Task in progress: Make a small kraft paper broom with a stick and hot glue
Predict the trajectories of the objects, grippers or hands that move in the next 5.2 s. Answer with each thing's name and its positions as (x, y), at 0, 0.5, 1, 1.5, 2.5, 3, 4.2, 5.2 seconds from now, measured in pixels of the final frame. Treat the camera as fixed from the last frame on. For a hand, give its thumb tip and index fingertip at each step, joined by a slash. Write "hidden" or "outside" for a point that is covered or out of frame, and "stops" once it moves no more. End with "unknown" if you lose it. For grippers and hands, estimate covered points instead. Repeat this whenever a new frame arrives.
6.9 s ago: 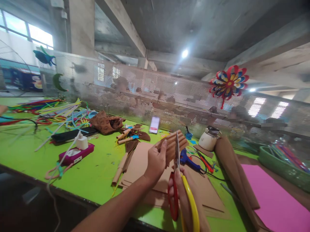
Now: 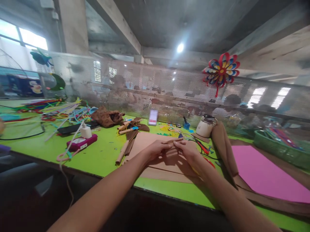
pleated kraft paper piece: (172, 142) (178, 144) (172, 153) (177, 146) (181, 145) (176, 144) (178, 143) (183, 144)
left hand: (174, 147)/(174, 148) (173, 144)/(174, 145) (176, 148)/(176, 154) (174, 147)/(175, 152) (174, 148)/(175, 151) (177, 148)/(178, 148) (178, 149)/(181, 150) (181, 150)/(177, 153)
right hand: (173, 143)/(175, 147) (176, 146)/(174, 146) (178, 145)/(179, 147) (176, 148)/(176, 150) (176, 147)/(177, 152) (176, 147)/(177, 152) (177, 146)/(177, 151) (194, 135)/(195, 137)

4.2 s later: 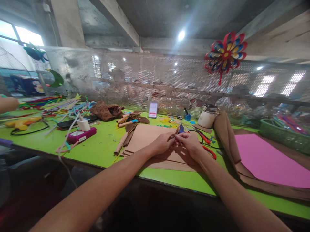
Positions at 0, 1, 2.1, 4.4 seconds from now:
pleated kraft paper piece: (176, 133) (182, 133) (178, 132) (151, 144)
left hand: (176, 139)/(179, 140) (179, 140)/(175, 143) (174, 141)/(173, 140) unknown
right hand: (175, 136)/(176, 141) (193, 124)/(194, 126) (174, 135)/(176, 144) (150, 142)/(154, 147)

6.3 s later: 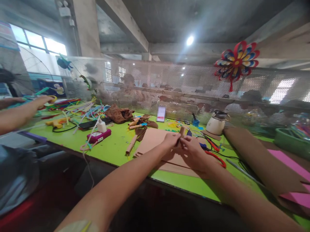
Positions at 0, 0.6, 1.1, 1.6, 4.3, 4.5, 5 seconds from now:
pleated kraft paper piece: (182, 135) (182, 139) (183, 138) (184, 139) (181, 144) stops

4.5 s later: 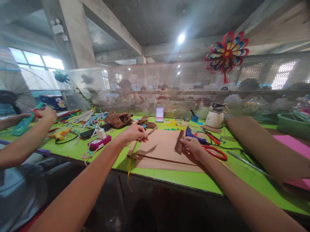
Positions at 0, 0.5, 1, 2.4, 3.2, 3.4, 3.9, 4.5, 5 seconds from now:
left hand: (149, 137)/(145, 137) (153, 138)/(150, 139) (148, 137)/(147, 139) (137, 137)/(139, 140) (139, 137)/(141, 137) (141, 139)/(142, 139) (171, 132)/(169, 136) (181, 136)/(183, 139) (181, 136)/(184, 140)

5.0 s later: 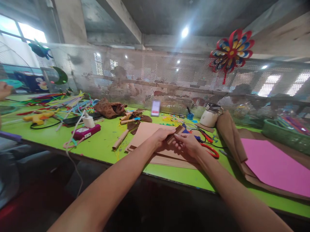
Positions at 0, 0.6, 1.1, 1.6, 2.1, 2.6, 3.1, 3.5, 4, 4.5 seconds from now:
pleated kraft paper piece: (175, 134) (176, 130) (180, 129) (173, 125) (173, 128) (180, 134) (172, 125) (177, 126) (177, 130) (179, 130)
left hand: (176, 132)/(179, 136) (179, 133)/(178, 134) (180, 139)/(178, 141) (178, 131)/(176, 132) (170, 125)/(169, 129) (178, 138)/(182, 133) (172, 125)/(171, 125) (178, 130)/(178, 125) (179, 129)/(180, 130) (177, 129)/(177, 132)
right hand: (174, 135)/(175, 140) (178, 132)/(179, 134) (178, 131)/(177, 136) (178, 132)/(175, 132) (179, 132)/(180, 135) (180, 131)/(181, 131) (182, 127)/(183, 127) (184, 127)/(184, 127) (186, 126)/(185, 128) (177, 133)/(178, 128)

